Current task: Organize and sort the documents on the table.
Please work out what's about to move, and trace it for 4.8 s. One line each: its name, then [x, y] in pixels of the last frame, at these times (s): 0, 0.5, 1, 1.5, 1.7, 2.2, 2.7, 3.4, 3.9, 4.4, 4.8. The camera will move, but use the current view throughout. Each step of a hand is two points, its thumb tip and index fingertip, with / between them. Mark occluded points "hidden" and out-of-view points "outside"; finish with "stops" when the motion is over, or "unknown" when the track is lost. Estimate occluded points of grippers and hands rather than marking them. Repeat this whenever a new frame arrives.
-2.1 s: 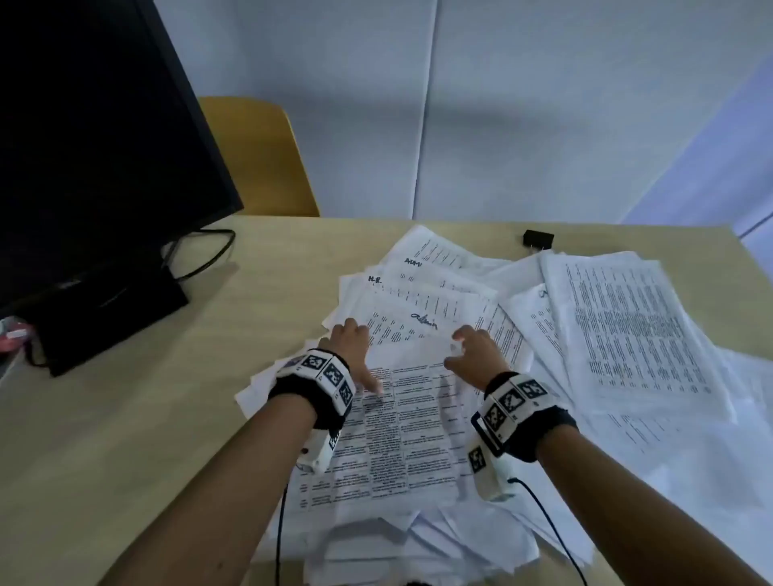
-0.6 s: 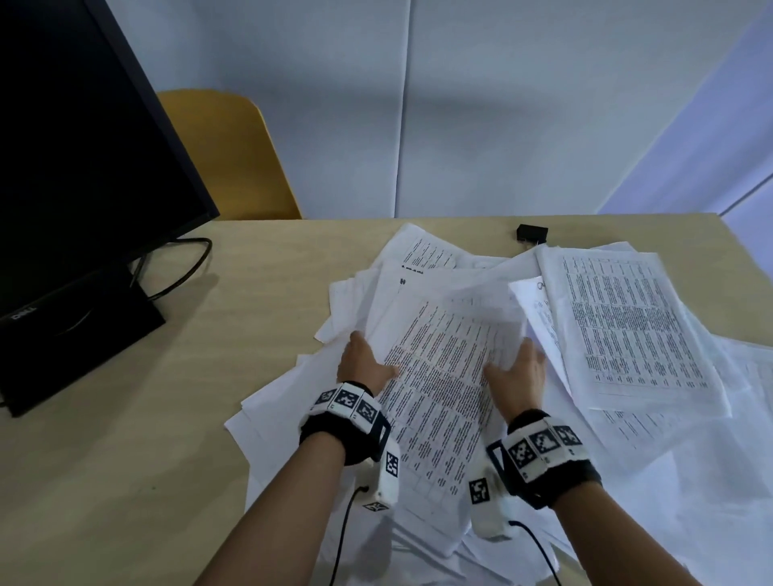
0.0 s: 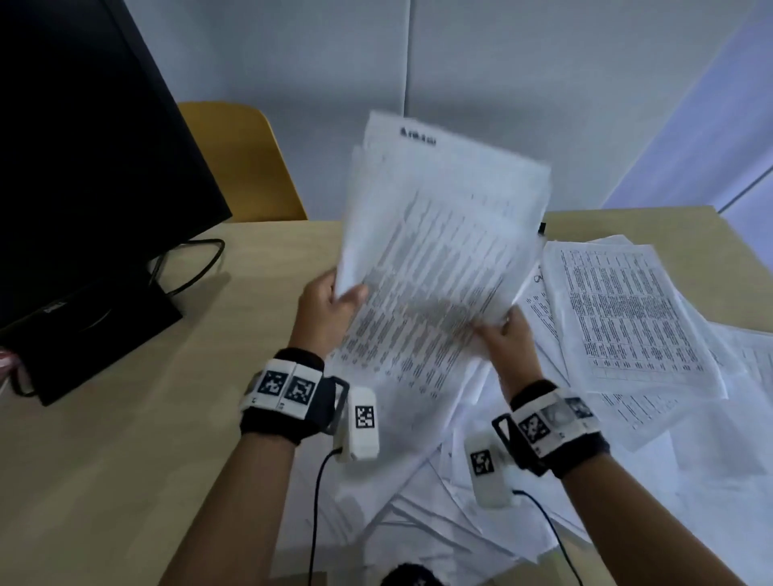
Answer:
stack of printed table sheets: [429, 290] [424, 297] [441, 251] [492, 225] [500, 200] [475, 268] [458, 240] [437, 288] [336, 318] [318, 368] [297, 374]
single printed table sheet: hidden [390, 431] [414, 379] [440, 329] [487, 297] [461, 331] [466, 280] hidden hidden hidden hidden
left hand: [365, 280]/[365, 270] [371, 261]/[350, 245] [454, 440]/[419, 361] [413, 357]/[405, 347] [433, 300]/[431, 284] [382, 271]/[386, 278] [353, 231]/[339, 217] [368, 276]/[358, 256] [276, 314]/[272, 309] [268, 372]/[230, 358] [424, 351]/[421, 353]
right hand: [472, 321]/[482, 309] [488, 300]/[498, 274] [500, 265]/[499, 283] [539, 252]/[553, 275] [547, 240]/[547, 253] [556, 268]/[554, 294] [544, 237]/[567, 224] [516, 322]/[524, 284] [408, 341]/[409, 321] [406, 369]/[411, 344] [554, 361]/[580, 330]

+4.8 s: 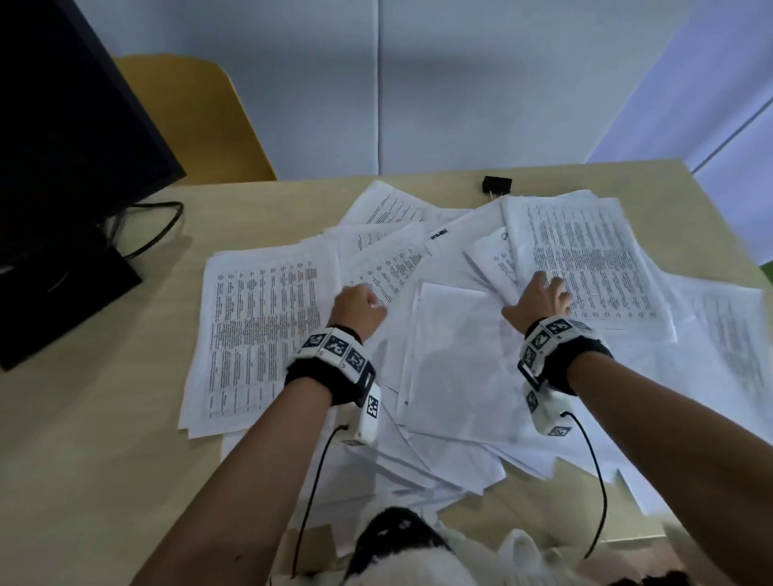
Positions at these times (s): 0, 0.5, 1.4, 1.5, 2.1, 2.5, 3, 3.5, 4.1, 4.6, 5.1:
bundle of printed table sheets: [586, 263] [592, 286] [582, 306] [569, 326] [455, 341] [493, 342] [504, 321] [477, 321] [476, 318] [503, 315] [538, 240]
left hand: [383, 306]/[380, 309] [422, 318]/[399, 294] [449, 284]/[436, 311] [488, 282]/[447, 309] [355, 320]/[347, 320] [403, 320]/[375, 319] [417, 320]/[398, 315] [404, 307]/[375, 308] [408, 312]/[384, 317] [423, 302]/[403, 313] [443, 244]/[427, 232]
right hand: [512, 314]/[538, 283] [495, 330]/[514, 345] [592, 287]/[589, 301] [561, 301]/[559, 311] [555, 319]/[562, 328] [611, 224]/[589, 206] [485, 325]/[485, 323] [546, 299]/[549, 289] [605, 249]/[603, 244] [457, 339]/[464, 357] [568, 248]/[576, 243]

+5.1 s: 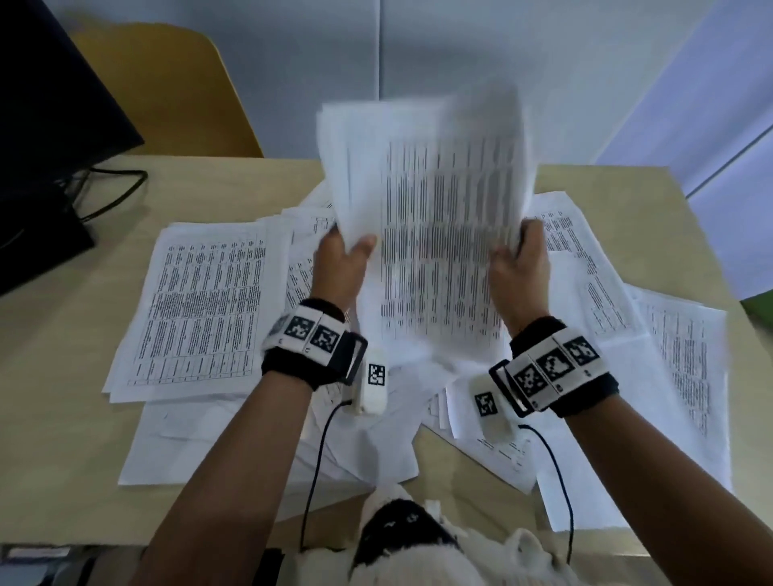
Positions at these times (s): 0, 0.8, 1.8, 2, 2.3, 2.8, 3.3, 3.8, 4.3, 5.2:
bundle of printed table sheets: [435, 230] [413, 210] [195, 302] [197, 302] [189, 309] [189, 309] [189, 309] hidden hidden hidden
sheaf of printed table pages: hidden hidden [368, 302] [368, 302] [368, 302] [331, 292] [257, 125] [238, 290] [169, 225] [156, 243]
left hand: [371, 231]/[363, 218] [344, 168]/[319, 146] [143, 296]/[145, 285] [167, 314]/[133, 289] [190, 315]/[148, 267] [274, 333]/[260, 282] [250, 275]/[245, 283] [178, 296]/[141, 305] [143, 238]/[147, 253] [54, 152]/[50, 129]
right hand: [500, 245]/[506, 240] [506, 229]/[520, 213] [291, 327]/[289, 301] [286, 334]/[289, 315] [336, 303]/[341, 281] [396, 284]/[388, 290] [356, 121]/[343, 155] [295, 297]/[304, 294] [233, 248]/[243, 242] [278, 188]/[273, 134]

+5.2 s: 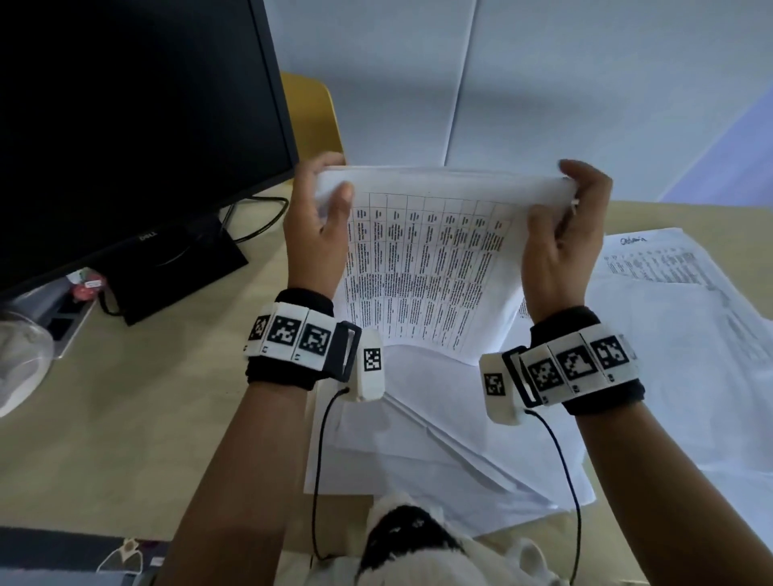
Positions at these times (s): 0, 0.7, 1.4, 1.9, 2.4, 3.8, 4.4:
sheaf of printed table pages: [429, 260] [431, 253] [328, 292] [329, 300] [326, 302] [305, 291] [305, 291]
printed sheets headed ADMIN: hidden hidden hidden [447, 365] [469, 394] [423, 317] [405, 327]
left hand: [345, 179]/[341, 161] [371, 271]/[360, 251] [286, 294]/[279, 288] [342, 303]/[319, 265] [401, 353]/[387, 304] [371, 305]/[357, 313] [329, 302]/[322, 313]
right hand: [538, 215]/[550, 169] [491, 298]/[494, 262] [405, 312]/[402, 295] [465, 319]/[494, 287] [481, 336]/[483, 324] [472, 333]/[490, 323] [478, 325]/[477, 337]

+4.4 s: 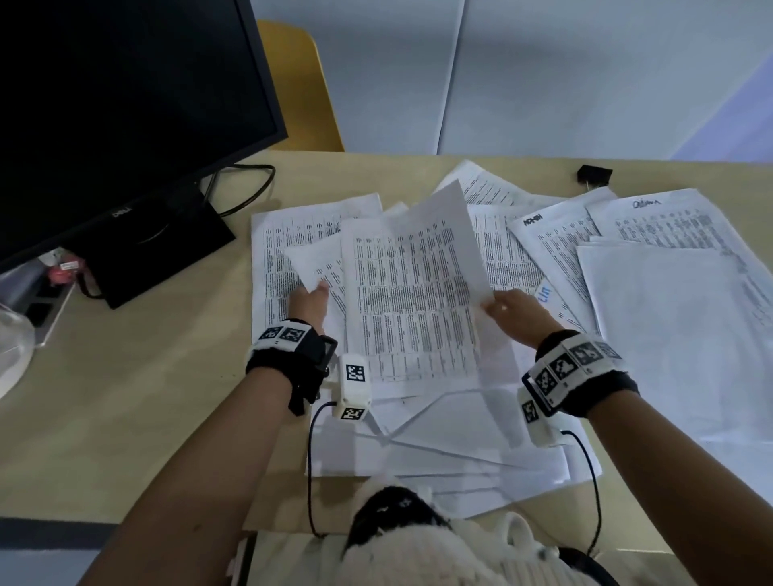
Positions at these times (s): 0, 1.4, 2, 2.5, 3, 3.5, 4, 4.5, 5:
printed sheets headed ADMIN: [405, 302] [404, 334] [429, 304] [431, 311] [441, 312] [464, 151] [427, 204] [329, 281] [333, 280]
left hand: [323, 279]/[317, 290] [335, 305]/[332, 300] [349, 290]/[315, 268] [365, 304]/[360, 305] [362, 277]/[348, 285] [365, 160]/[362, 142] [344, 225]/[331, 202] [257, 281]/[250, 267] [299, 295]/[250, 282]
right hand: [482, 299]/[480, 311] [566, 235]/[569, 257] [428, 361]/[403, 338] [482, 311]/[505, 302] [507, 315]/[507, 316] [550, 220]/[567, 214] [505, 257]/[512, 244] [410, 280]/[400, 275] [406, 310]/[409, 285]

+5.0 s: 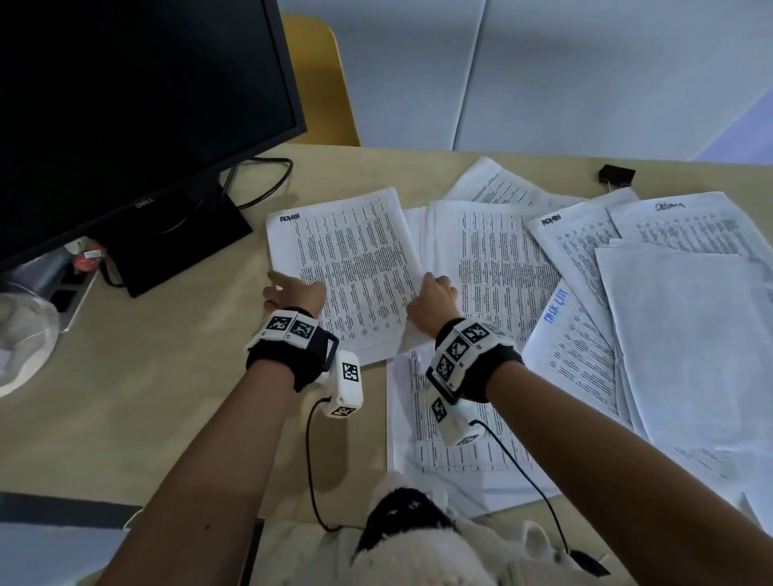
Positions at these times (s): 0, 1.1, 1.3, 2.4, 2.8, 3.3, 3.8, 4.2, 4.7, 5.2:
blank-backed printed sheets: [691, 344] [772, 293] [742, 248] [595, 317] hidden hidden hidden hidden hidden hidden
sheets with cursive Admin heading: [688, 230] [688, 230] [688, 230] [680, 205] [556, 311] [560, 317] [564, 404] hidden hidden hidden
printed sheets headed ADMIN: [577, 254] [577, 254] [577, 254] [577, 254] [577, 254] [738, 216] [682, 255] [606, 294] [716, 140] [688, 200]
left hand: [314, 290]/[267, 276] [572, 259]/[526, 255] [641, 231]/[597, 262] [543, 255]/[533, 299] [542, 298]/[521, 298] [541, 298]/[514, 301] [530, 285]/[519, 313] [559, 289]/[541, 275] [624, 172]/[613, 150] [629, 199]/[602, 174]
right hand: [421, 308]/[423, 283] [702, 285]/[698, 287] outside outside [689, 295]/[721, 288] outside [766, 288]/[761, 303] [680, 336]/[687, 319] outside outside

